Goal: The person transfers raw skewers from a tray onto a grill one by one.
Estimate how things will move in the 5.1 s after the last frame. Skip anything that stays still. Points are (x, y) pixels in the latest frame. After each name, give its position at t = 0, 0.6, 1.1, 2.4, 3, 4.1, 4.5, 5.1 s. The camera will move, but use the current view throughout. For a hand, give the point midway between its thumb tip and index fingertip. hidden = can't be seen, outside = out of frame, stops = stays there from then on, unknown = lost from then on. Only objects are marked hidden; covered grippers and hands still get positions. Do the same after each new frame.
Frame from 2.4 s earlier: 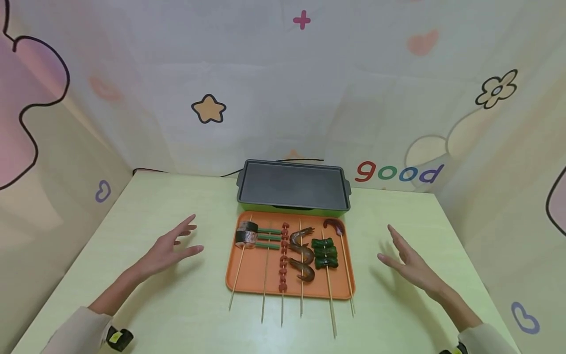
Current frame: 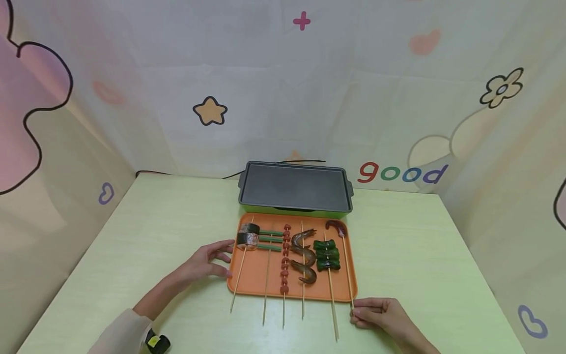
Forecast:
octopus tentacle skewer: (342, 232) (343, 230) (356, 225) (345, 176) stops
right hand: (350, 300) (351, 302) (361, 305) (350, 234) (348, 230) (347, 276) (342, 305) (336, 313)

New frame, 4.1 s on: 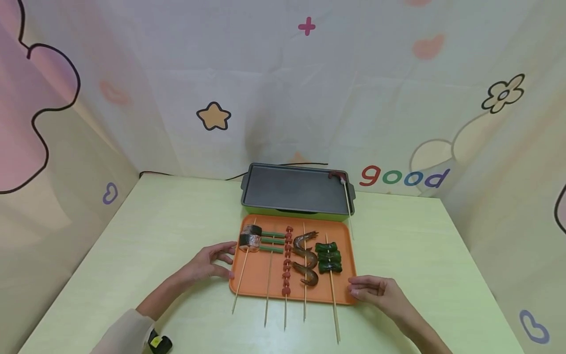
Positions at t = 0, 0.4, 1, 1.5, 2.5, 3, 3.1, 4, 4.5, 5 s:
green pepper skewer: (329, 260) (329, 260) (329, 260) (329, 260) (335, 246) (337, 217) (338, 210) (335, 195) stops
right hand: (349, 278) (344, 307) (338, 315) (335, 320) (339, 312) (340, 279) (340, 270) (335, 234) (337, 235) (341, 243)

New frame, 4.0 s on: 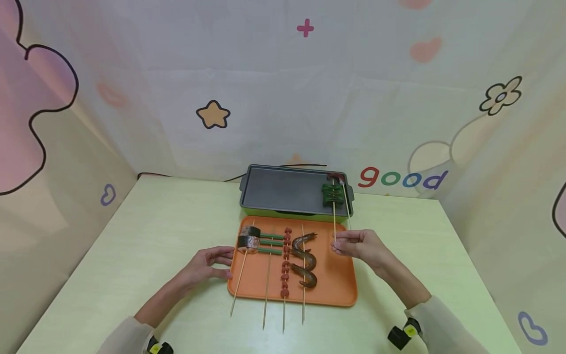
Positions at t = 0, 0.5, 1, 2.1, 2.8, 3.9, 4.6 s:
shrimp skewer: (304, 259) (304, 259) (304, 259) (304, 259) (304, 259) (309, 244) (314, 210)
right hand: (334, 235) (336, 236) (340, 245) (316, 295) (304, 301) (311, 294) (317, 254)

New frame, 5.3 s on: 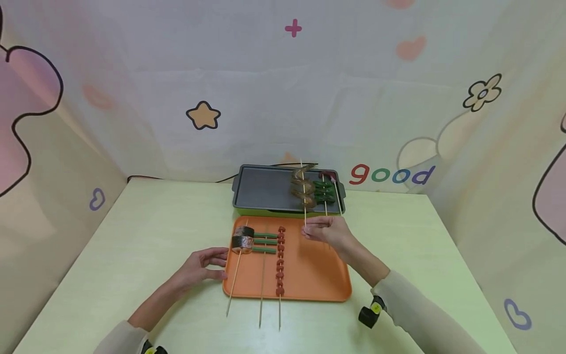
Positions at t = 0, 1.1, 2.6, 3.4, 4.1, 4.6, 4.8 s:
red sausage skewer: (280, 264) (280, 264) (280, 264) (279, 264) (282, 262) (285, 250) (285, 242)
right hand: (306, 222) (307, 219) (290, 305) (277, 301) (283, 302) (288, 297) (289, 290)

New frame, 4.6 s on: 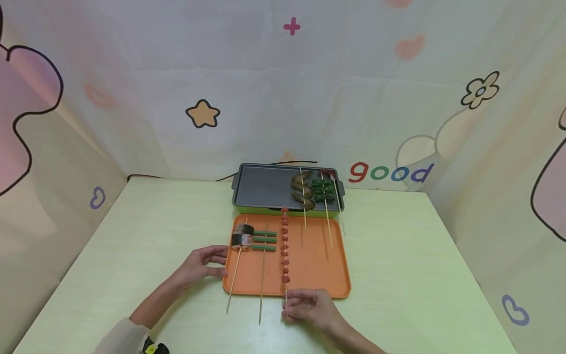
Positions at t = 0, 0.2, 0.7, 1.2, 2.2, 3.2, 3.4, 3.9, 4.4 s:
red sausage skewer: (285, 248) (285, 240) (284, 209) (285, 186) stops
left hand: (236, 253) (236, 253) (236, 253) (236, 254) (235, 253) (235, 253) (236, 255) (232, 274) (238, 284)
right hand: (288, 294) (288, 288) (288, 252) (287, 223) (289, 219) (329, 260) (342, 260) (346, 256) (346, 256)

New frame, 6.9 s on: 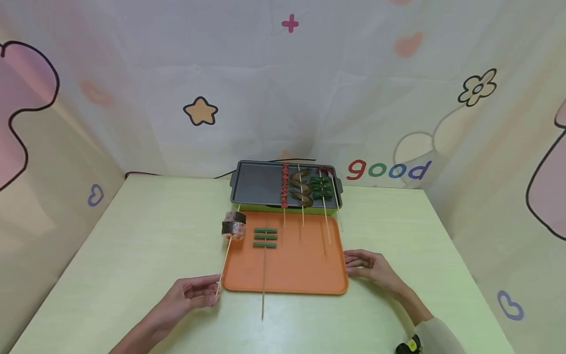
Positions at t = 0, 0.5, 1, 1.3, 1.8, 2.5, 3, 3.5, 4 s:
fish piece skewer: (233, 227) (246, 219) (243, 182) (249, 180) stops
left hand: (228, 279) (233, 278) (242, 234) (247, 221) (248, 218) (251, 264) (265, 293) (269, 292) (263, 294)

